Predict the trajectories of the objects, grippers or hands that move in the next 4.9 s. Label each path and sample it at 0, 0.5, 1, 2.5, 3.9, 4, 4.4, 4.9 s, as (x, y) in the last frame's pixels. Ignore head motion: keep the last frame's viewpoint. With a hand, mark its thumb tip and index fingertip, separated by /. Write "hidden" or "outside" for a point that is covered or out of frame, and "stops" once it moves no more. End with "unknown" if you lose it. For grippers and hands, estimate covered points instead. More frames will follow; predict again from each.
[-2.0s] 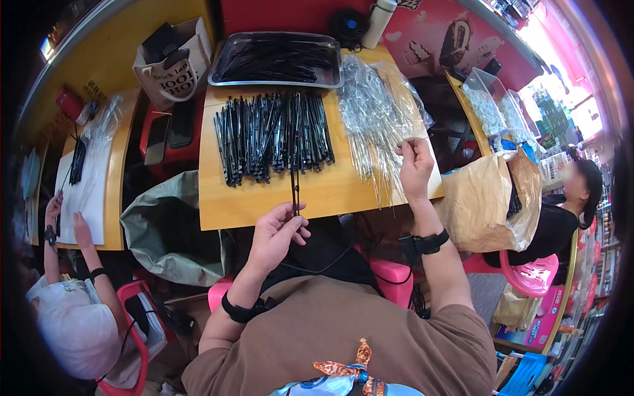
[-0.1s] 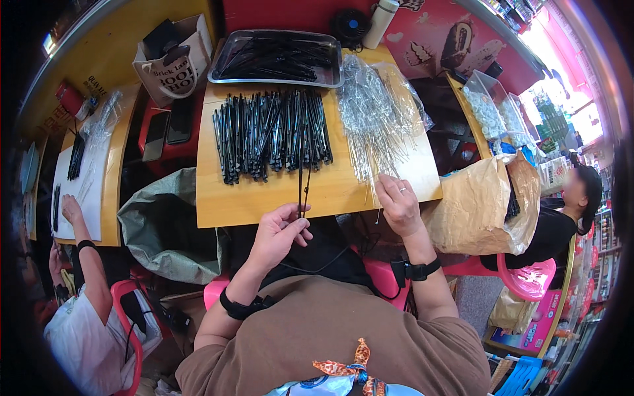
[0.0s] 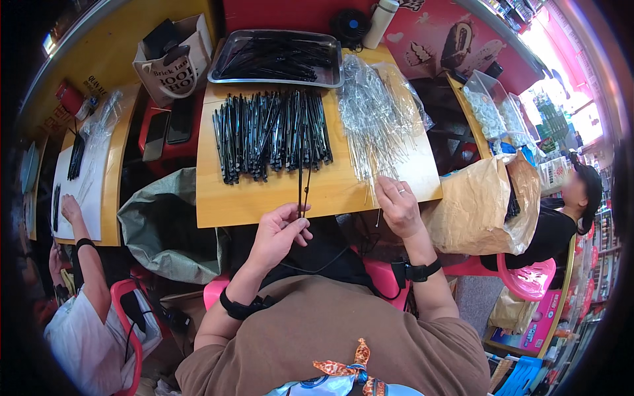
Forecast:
black hinged umbrella rib: (303, 186) (310, 185) (311, 185) (309, 191) (309, 199) (306, 197) (313, 207) (312, 202)
thin silver metal wire: hidden hidden (379, 176) (342, 177) (320, 197) (319, 195) (332, 192) (318, 205)
left hand: (304, 221)/(310, 209) (311, 217)/(315, 206) (313, 219)/(317, 206) (305, 227)/(308, 199) (300, 236)/(305, 200) (298, 235)/(302, 200) (278, 239)/(292, 212) (298, 225)/(299, 220)
right hand: (385, 199)/(379, 185) (384, 198)/(379, 186) (388, 184)/(383, 176) (341, 176)/(332, 165) (315, 185)/(304, 180) (317, 183)/(306, 180) (345, 169)/(332, 188) (336, 183)/(331, 197)

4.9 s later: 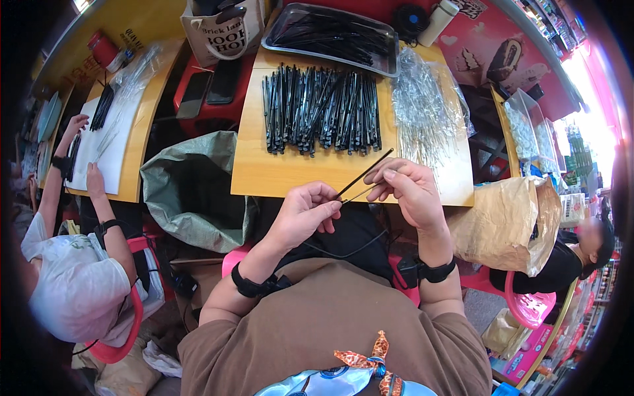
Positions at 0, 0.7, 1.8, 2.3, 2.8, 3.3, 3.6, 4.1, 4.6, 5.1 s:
thin silver metal wire: (367, 190) (381, 184) hidden hidden hidden hidden hidden hidden hidden hidden
left hand: (339, 207)/(340, 202) (339, 201)/(337, 199) (298, 121)/(280, 97) (282, 116)/(266, 93) (262, 200)/(257, 179) (199, 214)/(196, 201) (218, 179)/(218, 165) (279, 101)/(261, 101) (293, 105)/(274, 106) (299, 101)/(274, 106)
right hand: (388, 172)/(380, 185) (354, 190)/(353, 178) (334, 124)/(358, 104) (389, 168)/(397, 148) (381, 197)/(380, 180) (343, 209)/(339, 198) (333, 187)/(330, 181) (339, 123)/(343, 113) (305, 128)/(308, 121) (301, 132)/(303, 125)

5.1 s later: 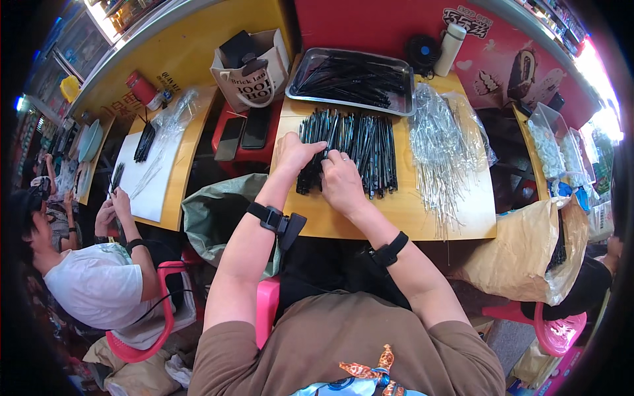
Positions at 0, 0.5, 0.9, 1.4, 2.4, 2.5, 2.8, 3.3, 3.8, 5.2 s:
left hand: (323, 146)/(302, 150) (336, 176)/(329, 164) (390, 288)/(393, 263) (341, 241)/(341, 234) (387, 292)/(390, 272) (390, 295)/(393, 276) (382, 303)/(397, 287) (355, 314)/(372, 301) (425, 138)/(429, 121) (333, 47)/(334, 47)
right hand: (325, 175)/(326, 169) (347, 151)/(350, 140) (344, 163)/(349, 152) (340, 185)/(342, 184) (337, 156)/(336, 156) (340, 160)/(339, 160) (328, 202)/(326, 203) (379, 290)/(370, 273) (403, 164)/(426, 120) (297, 165)/(307, 131)

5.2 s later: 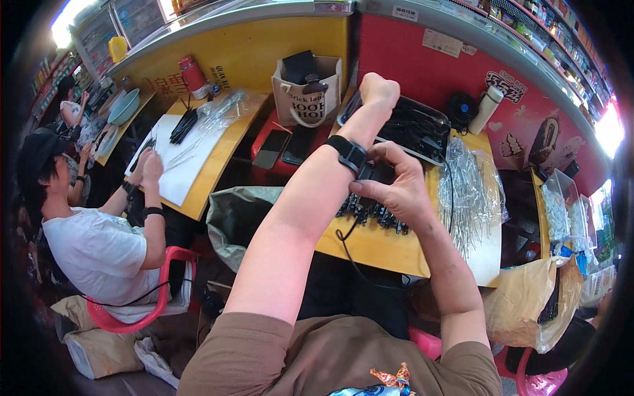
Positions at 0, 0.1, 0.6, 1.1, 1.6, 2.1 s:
left hand: (388, 89)/(388, 89) (390, 92)/(391, 94) (416, 142)/(414, 126) (395, 146)/(398, 134) (397, 156)/(393, 148) (350, 291)/(392, 268)
right hand: (352, 189)/(364, 161) (356, 198)/(361, 170) (401, 211)/(407, 181) (392, 233)/(399, 205) (414, 202)/(422, 178) (427, 223)/(437, 201)

